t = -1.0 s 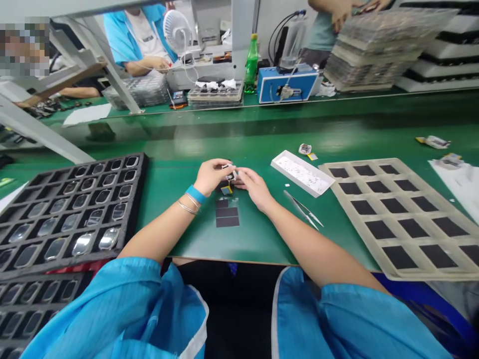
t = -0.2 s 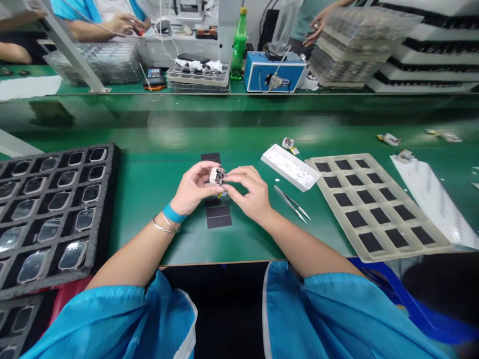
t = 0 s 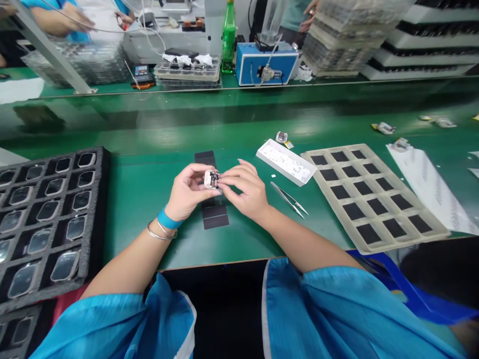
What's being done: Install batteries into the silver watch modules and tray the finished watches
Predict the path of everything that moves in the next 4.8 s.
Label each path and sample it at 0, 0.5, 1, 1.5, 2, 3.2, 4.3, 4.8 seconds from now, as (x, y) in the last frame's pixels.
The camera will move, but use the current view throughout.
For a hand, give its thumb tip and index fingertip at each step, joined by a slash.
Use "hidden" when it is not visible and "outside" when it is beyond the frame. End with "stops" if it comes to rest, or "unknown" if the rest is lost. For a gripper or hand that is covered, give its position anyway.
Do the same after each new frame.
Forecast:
silver watch module with wired battery: (212, 179) (212, 179) (214, 179) (209, 178) (216, 184) (216, 189) (201, 189) (206, 189)
left hand: (222, 195)/(211, 170) (224, 195)/(210, 170) (224, 195)/(210, 172) (211, 184)/(208, 168) (221, 197)/(213, 175) (219, 191)/(222, 179) (207, 186)/(206, 182) (211, 184)/(207, 181)
right hand: (219, 183)/(216, 186) (220, 183)/(217, 186) (219, 184)/(219, 189) (260, 148)/(259, 151) (216, 177)/(222, 178) (223, 179)/(215, 171) (214, 196)/(214, 200) (212, 190)/(220, 191)

